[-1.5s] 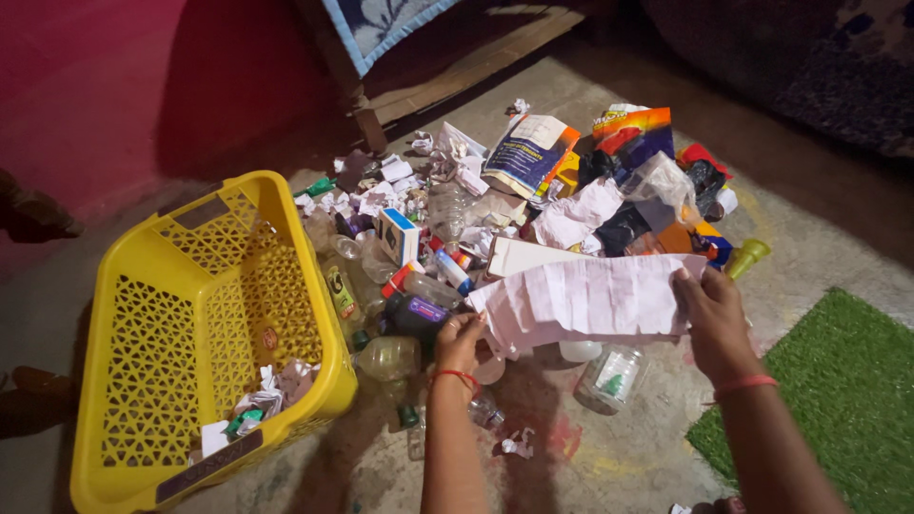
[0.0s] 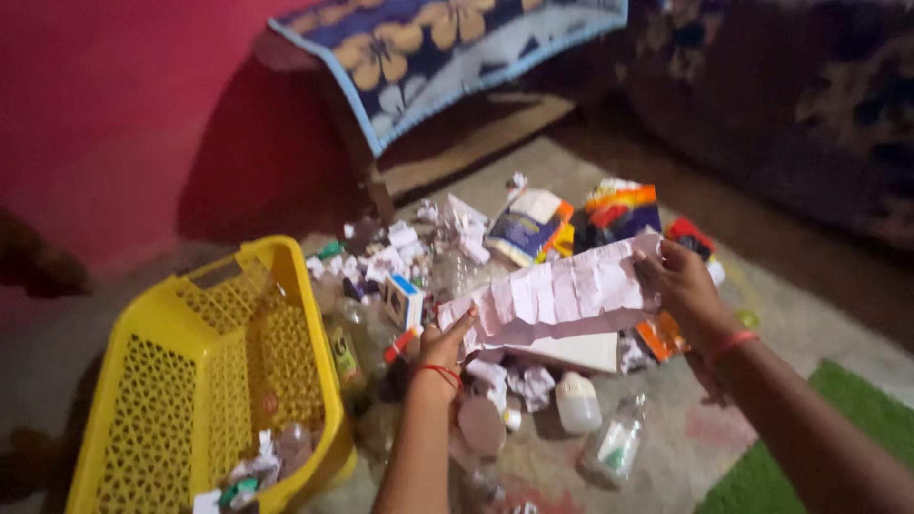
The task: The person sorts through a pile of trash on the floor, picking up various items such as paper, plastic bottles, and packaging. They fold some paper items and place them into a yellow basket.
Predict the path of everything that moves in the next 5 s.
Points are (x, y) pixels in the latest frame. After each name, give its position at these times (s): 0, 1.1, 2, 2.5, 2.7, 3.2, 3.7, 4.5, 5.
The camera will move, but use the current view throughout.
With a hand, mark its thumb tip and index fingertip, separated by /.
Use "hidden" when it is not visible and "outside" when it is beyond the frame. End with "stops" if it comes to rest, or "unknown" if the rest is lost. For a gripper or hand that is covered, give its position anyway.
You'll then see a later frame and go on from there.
long creased white paper: (554, 297) (549, 275) (558, 342) (558, 341) (555, 341) (546, 360) (555, 377) (535, 342) (530, 334)
left hand: (474, 314)/(462, 310) (446, 299)/(438, 283) (446, 358)/(444, 341) (440, 356)/(437, 336) (431, 356)/(431, 333) (422, 358)/(422, 349) (400, 360)/(414, 337) (539, 377)/(505, 287) (526, 376)/(507, 305)
right hand: (640, 255)/(630, 257) (656, 267)/(648, 255) (665, 337)/(672, 340) (670, 329)/(670, 333) (670, 330)/(665, 328) (673, 332)/(664, 343) (674, 327)/(654, 337) (588, 312)/(570, 310) (607, 294)/(598, 294)

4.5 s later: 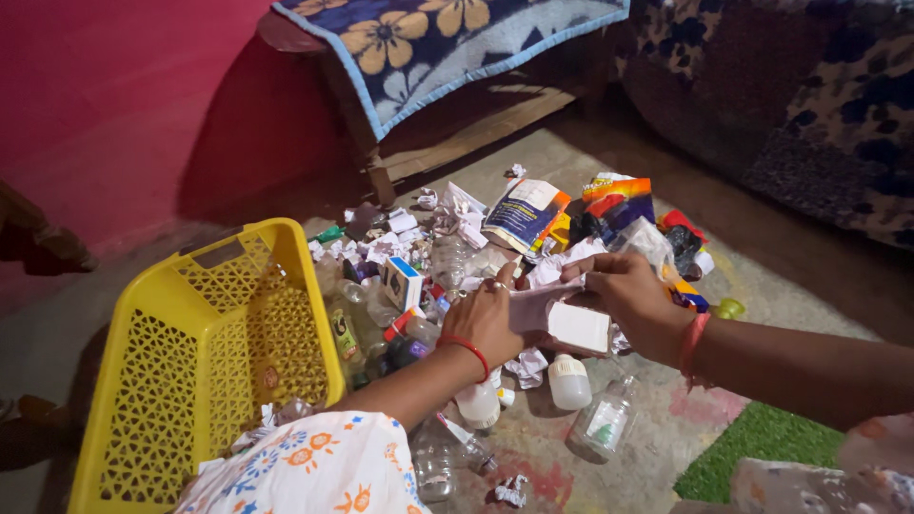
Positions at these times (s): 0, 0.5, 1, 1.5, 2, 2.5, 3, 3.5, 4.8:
long creased white paper: (531, 307) (527, 299) (521, 295) (524, 290) (529, 319) (545, 332) (554, 350) (561, 351) (554, 319)
left hand: (534, 339)/(505, 255) (522, 338)/(507, 271) (536, 353)/(502, 273) (483, 305)/(492, 290) (503, 318)/(505, 313) (516, 323)/(523, 315) (538, 363)/(524, 328) (540, 358)/(527, 334) (521, 326)/(523, 327)
right hand: (582, 280)/(566, 278) (600, 264)/(592, 264) (600, 266)/(592, 265) (620, 280)/(599, 278) (549, 364)/(543, 293) (566, 338)/(560, 308) (586, 347)/(590, 332) (599, 347)/(613, 329) (587, 335)/(574, 326)

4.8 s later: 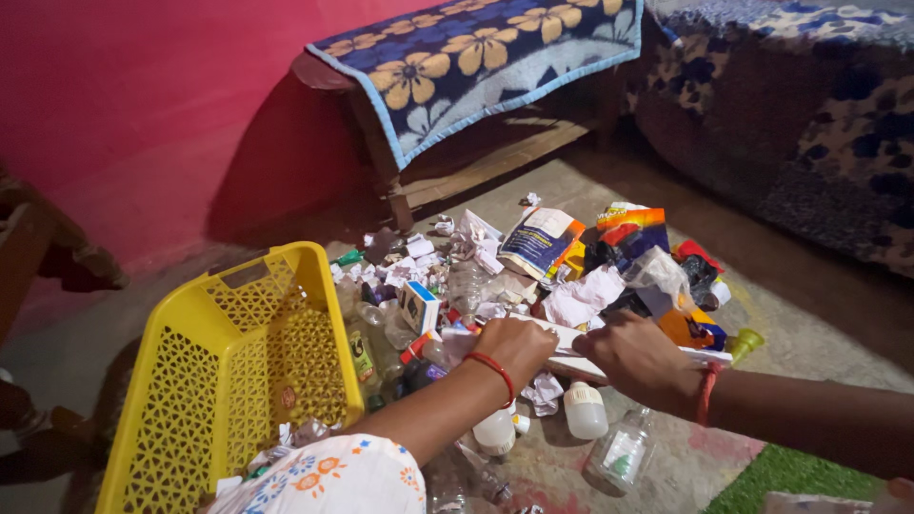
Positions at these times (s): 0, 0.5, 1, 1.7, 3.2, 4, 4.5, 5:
long creased white paper: (566, 343) (567, 360) (565, 365) (558, 366) (568, 332) (564, 330) (576, 331) (586, 341)
left hand: (533, 350)/(535, 351) (516, 355)/(521, 356) (498, 360)/(509, 356) (470, 353)/(479, 355) (530, 320)/(528, 331) (553, 317)/(548, 313) (557, 329)/(554, 317) (551, 343)/(562, 341)
right hand: (600, 360)/(586, 351) (618, 362)/(607, 358) (625, 363)/(620, 360) (652, 358)/(647, 356) (582, 326)/(562, 307) (582, 322)/(578, 305) (591, 325)/(588, 321) (595, 326)/(594, 322)

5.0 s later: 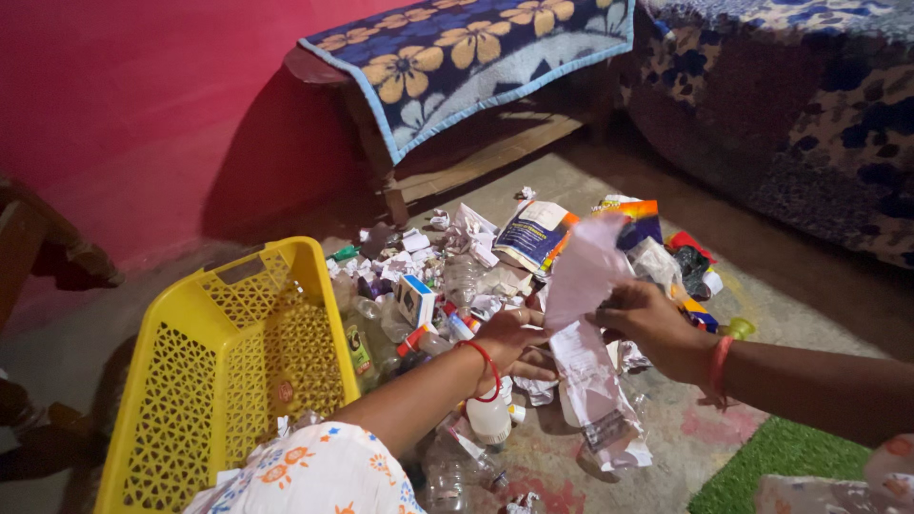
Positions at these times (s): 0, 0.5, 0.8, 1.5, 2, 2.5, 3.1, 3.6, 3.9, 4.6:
long creased white paper: (583, 331) (608, 356) (595, 355) (552, 336) (571, 356) (575, 357) (590, 352) (582, 355) (578, 360) (573, 361)
left hand: (548, 333)/(558, 332) (549, 295)/(572, 340) (572, 344)/(568, 337) (539, 311)/(538, 304) (552, 321)/(549, 309) (543, 319)/(537, 292) (549, 330)/(546, 300) (554, 319)/(556, 324) (556, 327)/(552, 324) (550, 332)/(545, 318)
right hand: (592, 316)/(590, 312) (597, 308)/(584, 313) (604, 311)/(572, 310) (577, 324)/(571, 309) (580, 316)/(575, 309) (584, 315)/(573, 293) (598, 311)/(583, 308) (595, 317)/(574, 315) (582, 309)/(572, 316) (577, 335)/(566, 326)

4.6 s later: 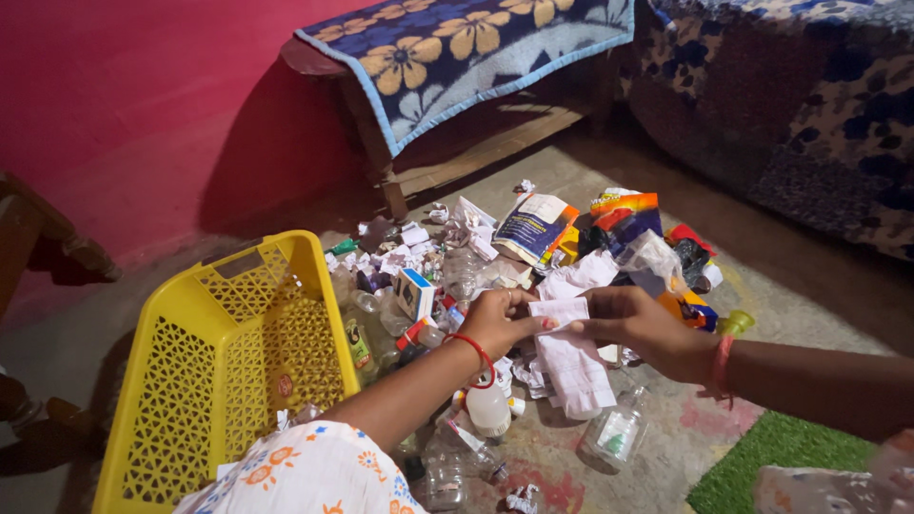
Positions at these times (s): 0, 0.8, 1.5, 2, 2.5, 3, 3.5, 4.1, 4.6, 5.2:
long creased white paper: (571, 354) (571, 340) (574, 339) (572, 334) (568, 327) (569, 326) (568, 321) (571, 327) (563, 314) (563, 314)
left hand: (549, 325)/(544, 311) (551, 323)/(546, 307) (548, 306)/(554, 335) (551, 318)/(554, 327) (551, 330)/(546, 316) (551, 325)/(548, 317) (551, 329)/(552, 321) (555, 305)/(563, 331) (562, 325)/(557, 311) (562, 325)/(564, 310)
right hand: (575, 328)/(564, 319) (581, 319)/(573, 301) (593, 314)/(588, 310) (595, 304)/(577, 299) (579, 326)/(578, 319) (585, 330)/(571, 309) (589, 329)/(580, 306) (591, 322)/(581, 312) (583, 301)/(572, 293) (580, 300)/(569, 317)

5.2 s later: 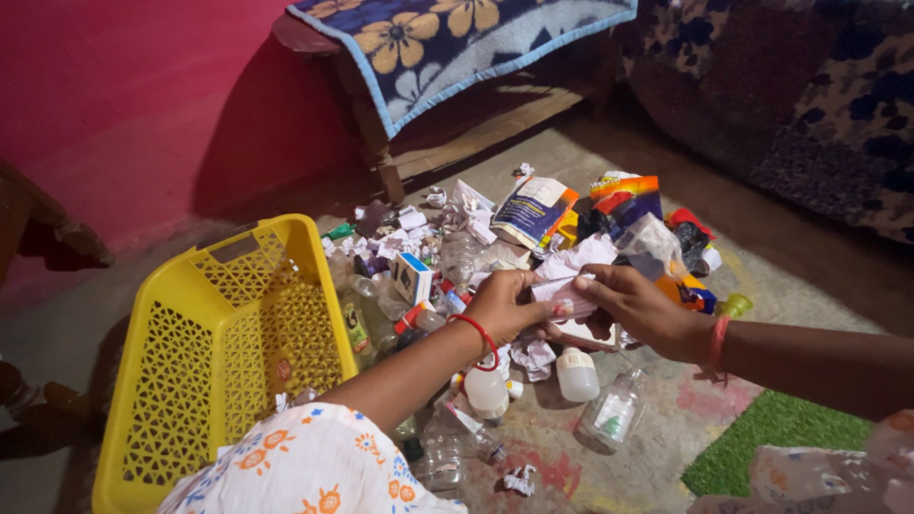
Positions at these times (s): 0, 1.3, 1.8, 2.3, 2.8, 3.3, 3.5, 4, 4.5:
long creased white paper: (563, 297) (528, 308) (406, 293) (281, 330) (240, 359) (222, 388) (229, 402) (252, 421) hidden
left hand: (562, 308)/(564, 293) (524, 332)/(518, 310) (398, 312)/(396, 282) (282, 352)/(271, 321) (231, 384)/(233, 354) (225, 403)/(210, 389) (228, 417)/(213, 404) (247, 434)/(244, 434) (235, 427)/(235, 426)
right hand: (580, 283)/(569, 300) (555, 316)/(547, 299) (433, 291)/(415, 274) (281, 342)/(279, 326) (241, 368)/(242, 360) (234, 382)/(243, 370) (240, 395)/(244, 390) (259, 418)/(255, 408) (253, 405)/(240, 402)

